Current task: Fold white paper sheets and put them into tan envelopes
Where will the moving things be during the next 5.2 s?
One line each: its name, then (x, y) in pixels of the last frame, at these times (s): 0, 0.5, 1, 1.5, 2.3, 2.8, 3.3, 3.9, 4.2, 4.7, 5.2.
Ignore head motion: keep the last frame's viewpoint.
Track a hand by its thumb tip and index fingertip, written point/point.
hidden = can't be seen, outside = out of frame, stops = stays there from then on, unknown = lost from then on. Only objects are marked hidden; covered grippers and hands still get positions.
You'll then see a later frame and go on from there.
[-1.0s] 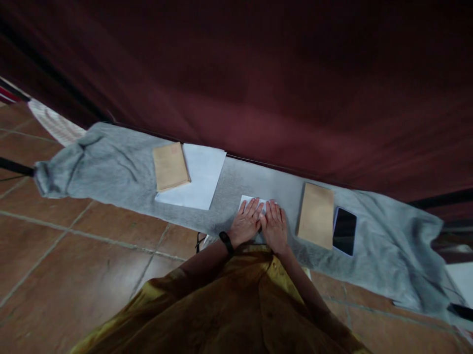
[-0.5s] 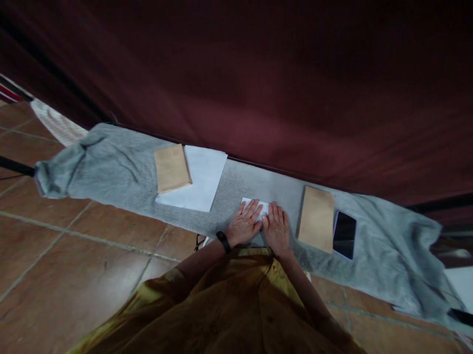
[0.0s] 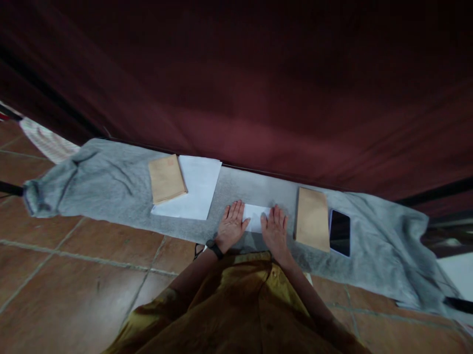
right hand: (263, 220)/(269, 208) (252, 224)/(256, 210) (260, 225)/(268, 211) (262, 227)/(268, 212) (256, 234)/(262, 217) (259, 234)/(266, 217) (265, 232)/(265, 219) (273, 217)/(271, 218) (272, 218)/(273, 212) (253, 227)/(255, 213) (256, 227)/(260, 212)

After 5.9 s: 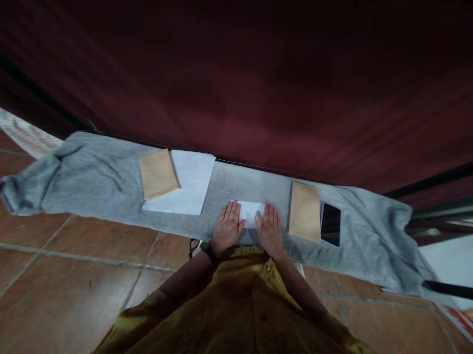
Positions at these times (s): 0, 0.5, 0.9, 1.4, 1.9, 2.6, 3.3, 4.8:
left hand: (243, 222)/(241, 204) (239, 222)/(241, 205) (237, 219)/(236, 204) (246, 218)/(246, 205) (256, 221)/(254, 206) (247, 220)/(244, 204) (244, 221)/(244, 205) (245, 218)/(239, 202)
right hand: (256, 219)/(265, 205) (243, 219)/(246, 205) (244, 218)/(250, 204) (251, 219)/(253, 205) (253, 221)/(253, 205) (257, 219)/(259, 206) (247, 223)/(249, 208) (255, 221)/(262, 207)

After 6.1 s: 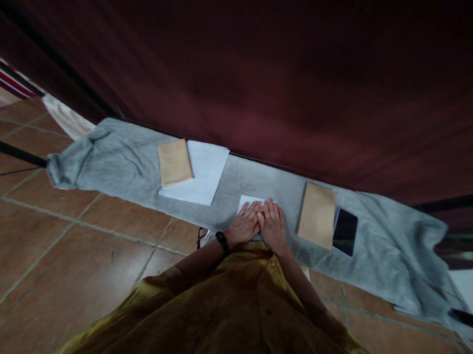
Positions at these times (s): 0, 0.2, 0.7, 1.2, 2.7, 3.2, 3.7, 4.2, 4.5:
left hand: (260, 225)/(263, 210) (258, 225)/(262, 210) (256, 224)/(256, 206) (248, 214)/(247, 198) (243, 218)/(244, 202) (252, 219)/(258, 204) (254, 215)/(255, 200) stops
right hand: (260, 217)/(264, 204) (260, 217)/(265, 204) (261, 216)/(267, 202) (262, 216)/(270, 203) (264, 221)/(273, 208) (255, 219)/(258, 204) (259, 215)/(263, 202) (267, 214)/(274, 203) (254, 217)/(257, 203)

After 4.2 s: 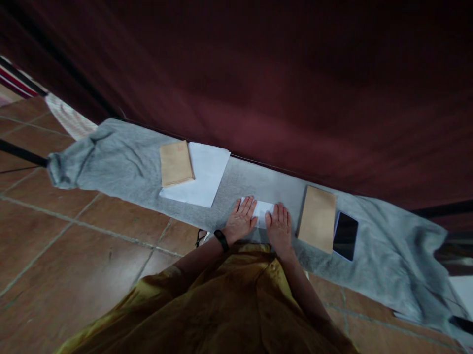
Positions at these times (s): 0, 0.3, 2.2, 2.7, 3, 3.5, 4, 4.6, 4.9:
folded white paper sheet: (260, 214) (256, 212) (271, 209) stops
tan envelope: (177, 163) (177, 163) (237, 203) (242, 206) (243, 213) (242, 215) (244, 215) (252, 219) (251, 218)
left hand: (256, 219)/(256, 203) (253, 219)/(256, 204) (246, 225)/(241, 230) (256, 234)/(255, 234) (250, 233)/(261, 204) (252, 230)/(263, 205) (254, 235)/(271, 211) (248, 231)/(268, 213) (248, 230)/(263, 208)
right hand: (268, 217)/(275, 205) (255, 220)/(257, 205) (260, 217)/(254, 210) (266, 216)/(261, 213) unknown

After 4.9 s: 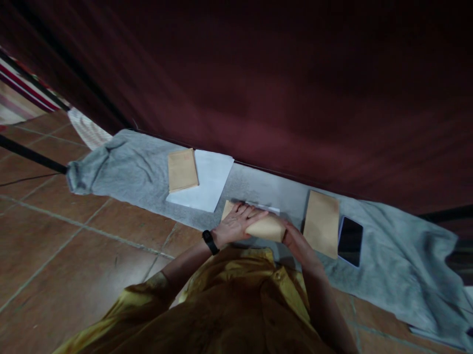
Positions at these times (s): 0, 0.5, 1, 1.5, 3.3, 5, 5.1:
tan envelope: (254, 221) (221, 214) (213, 215) (215, 214) (244, 216) (259, 204) (259, 201)
left hand: (251, 234)/(266, 212) (224, 227)/(225, 201) (217, 228)/(216, 202) (219, 229)/(219, 202) (241, 233)/(251, 203) (254, 217)/(250, 215) (253, 213)/(251, 207)
right hand: (284, 222)/(274, 218) (270, 218)/(277, 217) (283, 212)/(285, 215) (275, 217)/(276, 222) (266, 218)/(264, 215) (274, 223)/(270, 217) (276, 225)/(271, 221)

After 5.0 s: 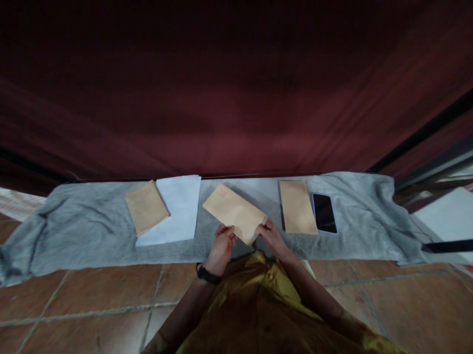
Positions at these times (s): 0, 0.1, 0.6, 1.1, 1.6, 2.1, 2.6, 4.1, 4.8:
left hand: (235, 228)/(231, 227) (232, 224)/(230, 219) (231, 219)/(230, 205) (251, 200)/(248, 188) (249, 214)/(250, 203) (245, 244)/(246, 229) (239, 239)/(243, 231) (246, 225)/(248, 214) (243, 223)/(243, 210)
right hand: (255, 226)/(250, 221) (256, 227)/(253, 225) (249, 231)/(242, 226) (249, 231)/(245, 223) (250, 230)/(245, 224) (245, 221)/(241, 212) (235, 210)/(232, 200) (240, 253)/(237, 240) (240, 251)/(237, 238)

